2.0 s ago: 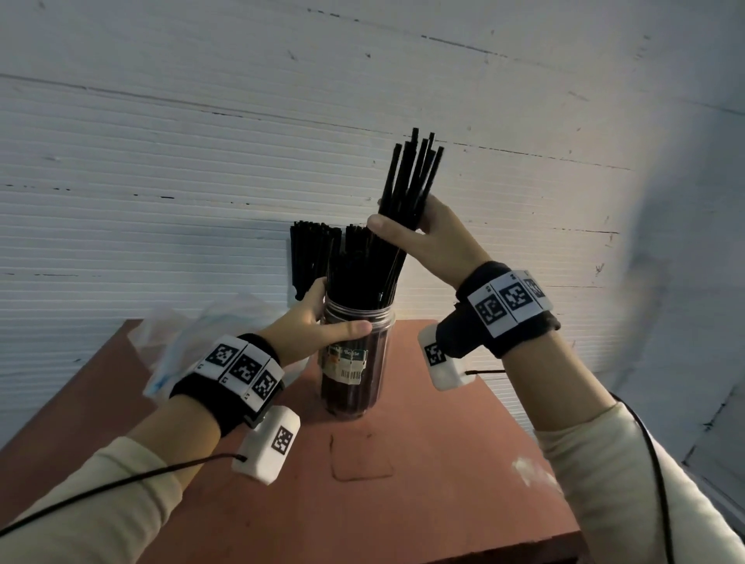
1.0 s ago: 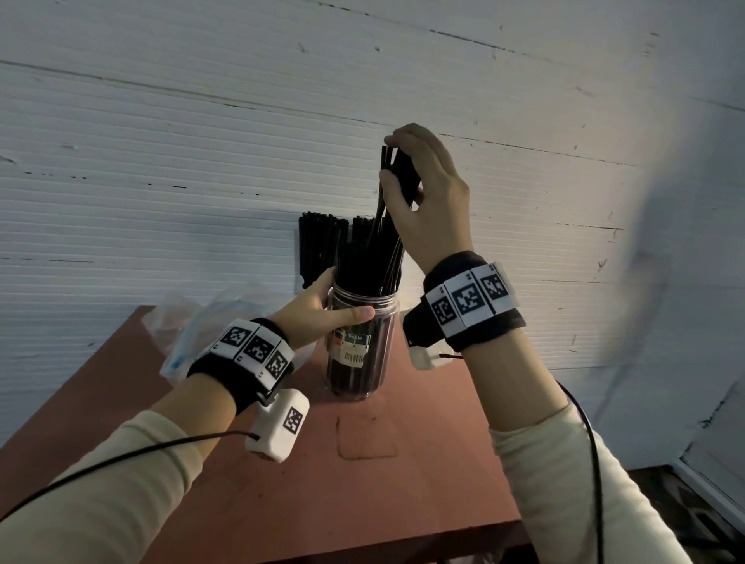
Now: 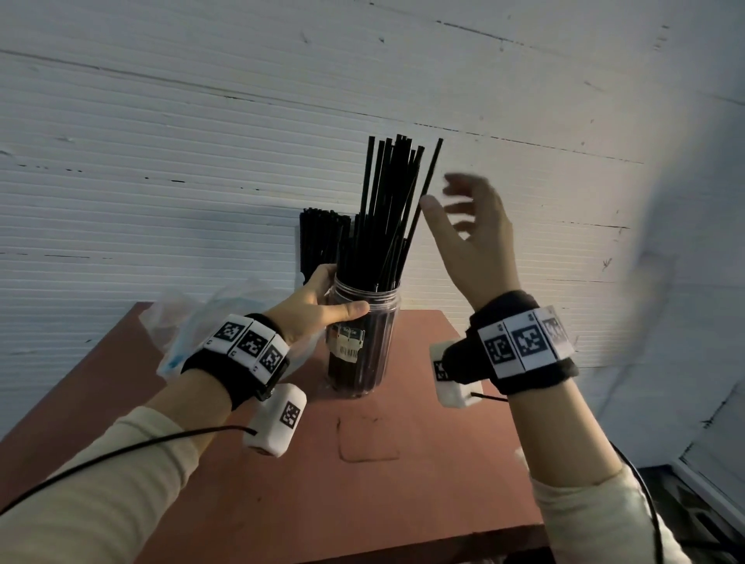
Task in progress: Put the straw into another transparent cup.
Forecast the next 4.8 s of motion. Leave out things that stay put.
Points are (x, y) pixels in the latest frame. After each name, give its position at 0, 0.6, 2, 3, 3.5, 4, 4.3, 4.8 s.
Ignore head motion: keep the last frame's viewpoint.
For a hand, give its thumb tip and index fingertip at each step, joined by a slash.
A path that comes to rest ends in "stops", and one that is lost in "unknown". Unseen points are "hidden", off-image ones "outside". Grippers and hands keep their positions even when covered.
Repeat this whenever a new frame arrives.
bunch of black straws: (389, 212) (386, 213) (376, 211) (374, 210) (388, 214) (383, 217) stops
left hand: (371, 310)/(352, 274) (366, 306)/(351, 271) (355, 306)/(365, 279) (383, 292)/(373, 264) (387, 307)/(367, 270) stops
right hand: (427, 195)/(443, 174) (385, 222)/(391, 223) (367, 313)/(382, 261) (382, 288)/(399, 252) (402, 234)/(407, 219) (393, 237)/(399, 241) (389, 241)/(395, 239) (402, 235)/(397, 218)

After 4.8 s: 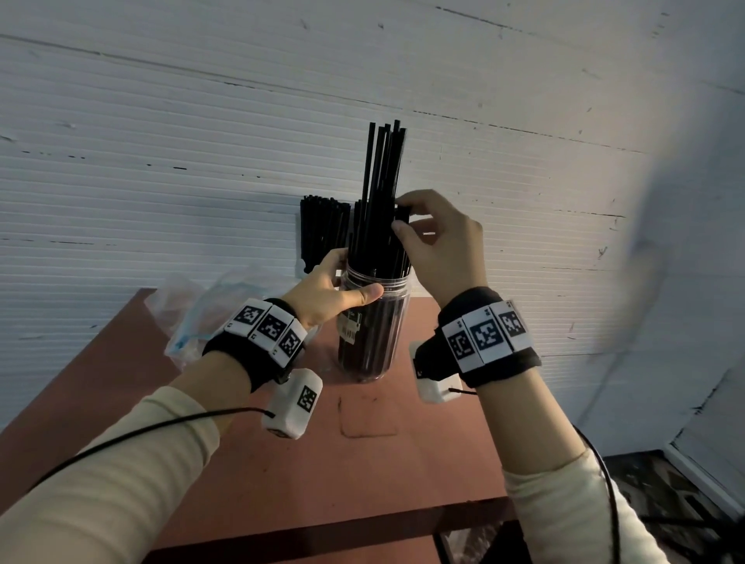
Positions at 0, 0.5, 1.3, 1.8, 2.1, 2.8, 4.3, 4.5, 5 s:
bunch of black straws: (380, 200) (381, 201) (386, 197) (385, 201) (373, 222) (373, 232) (368, 238) (366, 238) (374, 239)
left hand: (384, 290)/(364, 254) (378, 294)/(364, 255) (379, 292)/(354, 257) (373, 294)/(351, 257) (375, 293)/(354, 257) (376, 292)/(353, 257) (377, 300)/(352, 262) stops
right hand: (401, 219)/(397, 203) (399, 237)/(395, 221) (392, 150)/(407, 96) (402, 169)/(403, 131) (384, 220)/(382, 187) (384, 228)/(386, 195) (384, 225)/(380, 206) (384, 232)/(377, 221) (397, 248)/(393, 215)

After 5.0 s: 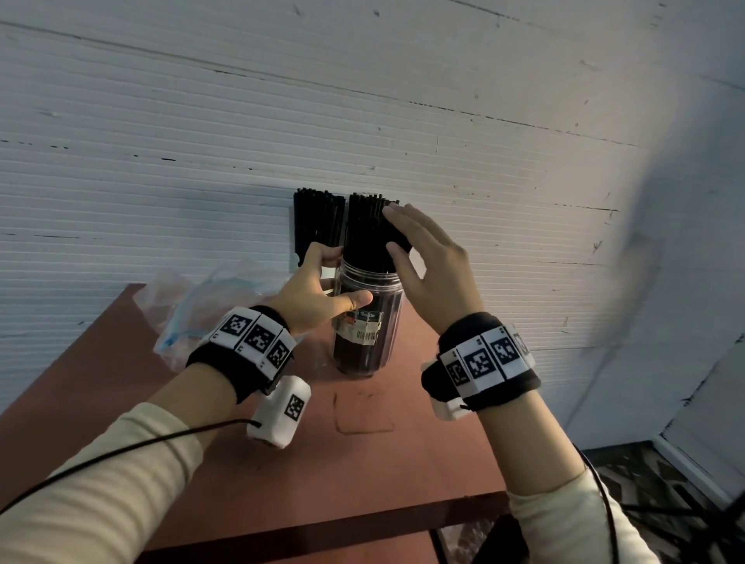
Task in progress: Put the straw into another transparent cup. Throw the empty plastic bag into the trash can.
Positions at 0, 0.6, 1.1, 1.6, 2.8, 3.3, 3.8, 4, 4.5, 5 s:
clear plastic jar with label: (367, 321) (375, 321) (396, 304) (434, 282) (406, 261) stops
clear plastic zip bag with blue strip: (205, 305) (205, 305) (205, 305) (205, 305) (253, 317) (261, 274) (292, 246) (292, 242) (294, 224) (304, 270)
left hand: (367, 294)/(346, 254) (372, 290)/(353, 249) (377, 281)/(365, 255) (341, 234)/(290, 214) (271, 256)/(268, 235) (223, 253)/(210, 223) (251, 245)/(264, 222) (214, 241)/(187, 194) (281, 271)/(257, 190) (270, 264)/(256, 211)
right hand: (393, 241)/(389, 207) (382, 250)/(392, 199) (390, 280)/(409, 256) (427, 262)/(449, 249) (294, 307)/(291, 305) (302, 289)/(296, 274) (296, 267)/(299, 230) (322, 274)/(320, 232) (259, 232)/(289, 186) (322, 261)/(321, 225)

